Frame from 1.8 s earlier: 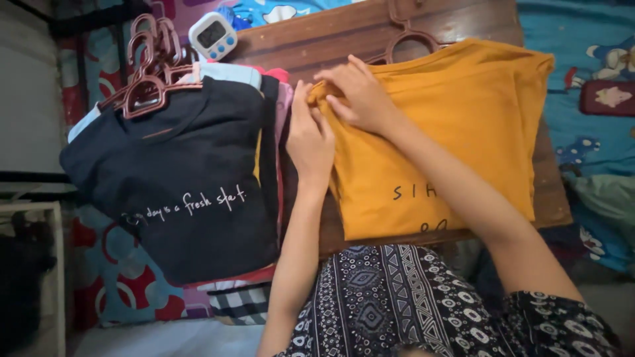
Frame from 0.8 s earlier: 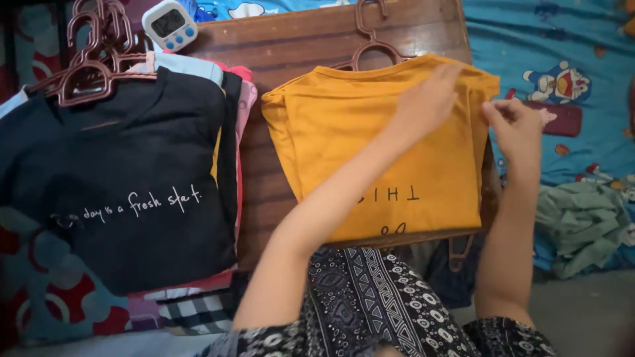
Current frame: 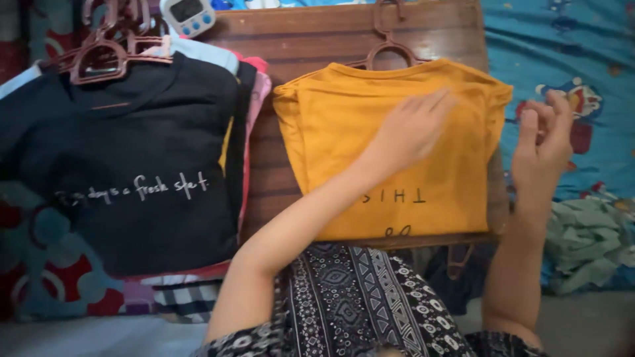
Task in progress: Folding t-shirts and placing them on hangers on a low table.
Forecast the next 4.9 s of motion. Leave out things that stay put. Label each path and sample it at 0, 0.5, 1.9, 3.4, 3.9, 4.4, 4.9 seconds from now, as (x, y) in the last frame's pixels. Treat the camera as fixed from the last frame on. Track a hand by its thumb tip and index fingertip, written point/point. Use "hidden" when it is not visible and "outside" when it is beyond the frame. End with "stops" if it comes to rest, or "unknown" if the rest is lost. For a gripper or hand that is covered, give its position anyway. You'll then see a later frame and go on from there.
yellow t-shirt on a brown hanger: (394, 149) (399, 148) (467, 48) (384, 144) (404, 145) (412, 141) (416, 147)
left hand: (435, 127)/(449, 94) (343, 120)/(328, 84) unknown
right hand: (521, 112)/(532, 96) (446, 105)/(460, 70) (529, 149)/(527, 136) (371, 182)/(370, 167) (420, 131)/(416, 109) (291, 101)/(288, 102) (313, 55)/(316, 55)

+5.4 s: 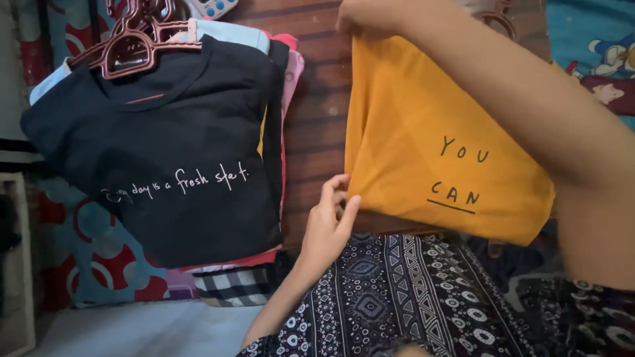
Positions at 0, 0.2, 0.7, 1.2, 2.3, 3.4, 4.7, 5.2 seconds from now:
yellow t-shirt on a brown hanger: (456, 134) (458, 136) (456, 141) (465, 137) (457, 114) stops
left hand: (358, 201)/(347, 183) (350, 199)/(343, 173) (358, 188)/(351, 179) (362, 197)/(348, 171) (421, 199)/(409, 147) (415, 161)/(390, 119) (402, 65)/(365, 26) (405, 143)/(370, 101)
right hand: (362, 35)/(352, 38) (352, 30)/(347, 31) (368, 117)/(358, 119) (363, 79)/(350, 78) (569, 97)/(576, 92) (502, 138)/(537, 105) (473, 74)/(505, 37) (494, 143)/(526, 114)

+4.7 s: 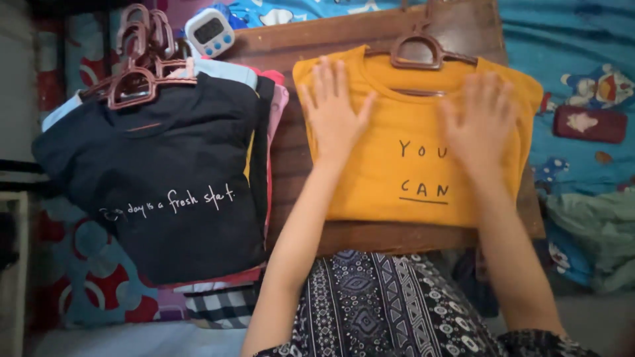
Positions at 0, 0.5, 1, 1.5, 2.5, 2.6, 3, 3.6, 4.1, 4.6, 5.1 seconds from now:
left hand: (376, 98)/(342, 63) (377, 168)/(345, 129) (370, 165)/(345, 133) (390, 134)/(369, 98) (395, 172)/(375, 133) (398, 196)/(377, 152) (393, 198)/(375, 157) (399, 204)/(385, 164) (454, 230)/(472, 208) (359, 120)/(357, 101) (340, 108)/(331, 98)
right hand: (441, 108)/(467, 77) (460, 171)/(488, 146) (446, 163)/(468, 138) (417, 132)/(439, 108) (396, 113)/(398, 96) (375, 154)/(367, 127) (453, 137)/(461, 101) (516, 107)/(518, 88) (528, 77)/(521, 86) (450, 154)/(460, 128) (379, 221)/(369, 186)

